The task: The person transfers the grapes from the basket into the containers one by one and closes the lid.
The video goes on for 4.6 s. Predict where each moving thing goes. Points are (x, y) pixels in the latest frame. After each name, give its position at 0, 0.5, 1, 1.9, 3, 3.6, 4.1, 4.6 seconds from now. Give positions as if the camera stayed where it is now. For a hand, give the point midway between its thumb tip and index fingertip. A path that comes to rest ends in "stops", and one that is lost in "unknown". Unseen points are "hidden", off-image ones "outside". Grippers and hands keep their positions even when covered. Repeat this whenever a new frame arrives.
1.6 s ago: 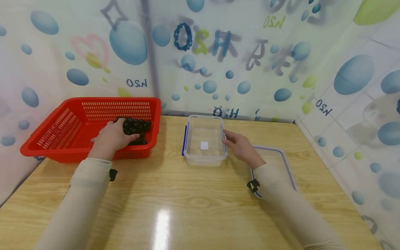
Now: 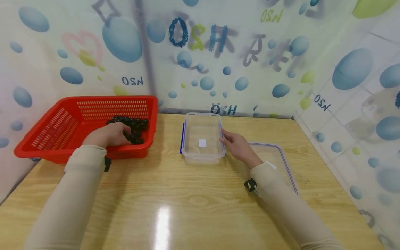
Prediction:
bunch of dark grapes: (127, 138) (123, 134) (132, 114) (209, 118) (205, 125) (204, 127) stops
left hand: (128, 140) (122, 133) (129, 116) (202, 122) (206, 131) (209, 129) (211, 128) (212, 128)

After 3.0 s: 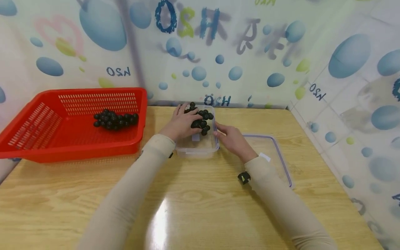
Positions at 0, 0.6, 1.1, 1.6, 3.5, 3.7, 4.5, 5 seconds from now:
bunch of dark grapes: (115, 120) (115, 120) (115, 120) (115, 120) (119, 119) (119, 118) (112, 103) (121, 92)
left hand: (199, 124) (202, 123) (204, 121) (205, 122) (121, 122) (121, 120) (116, 106) (126, 95)

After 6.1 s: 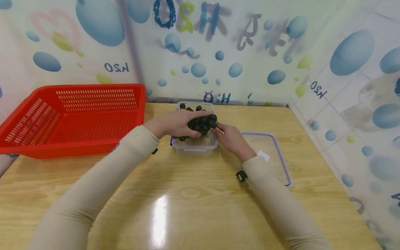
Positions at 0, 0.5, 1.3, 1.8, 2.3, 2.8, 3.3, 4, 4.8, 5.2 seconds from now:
bunch of dark grapes: (196, 126) (197, 134) (197, 134) (195, 136) (196, 136) (196, 136) (197, 136) (188, 134) stops
clear lid with blue rim: (264, 158) (264, 158) (264, 158) (264, 158) (264, 158) (264, 158) (264, 158) (263, 159) (258, 147) (201, 118)
left hand: (203, 124) (200, 134) (207, 132) (206, 138) (206, 133) (207, 133) (208, 129) (239, 158) (230, 142) (177, 114)
right hand: (209, 125) (210, 124) (210, 125) (209, 124) (208, 124) (209, 124) (211, 124) (279, 150) (274, 145) (222, 115)

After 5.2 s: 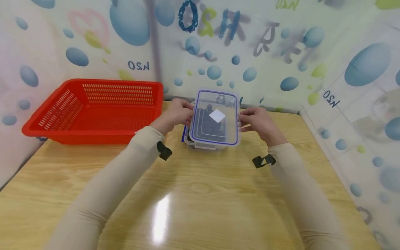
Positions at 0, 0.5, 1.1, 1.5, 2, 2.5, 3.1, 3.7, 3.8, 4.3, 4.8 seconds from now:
clear lid with blue rim: (216, 118) (208, 119) (214, 82) (215, 106) (210, 119) (208, 122) (208, 123) (208, 124) (207, 124) (208, 124) hidden
left hand: (193, 112) (184, 113) (182, 88) (187, 98) (190, 110) (189, 115) (189, 118) (188, 119) (188, 119) (182, 122) unknown
right hand: (236, 117) (226, 116) (235, 95) (236, 105) (224, 121) (223, 124) (222, 126) (221, 127) (221, 127) (225, 127) unknown

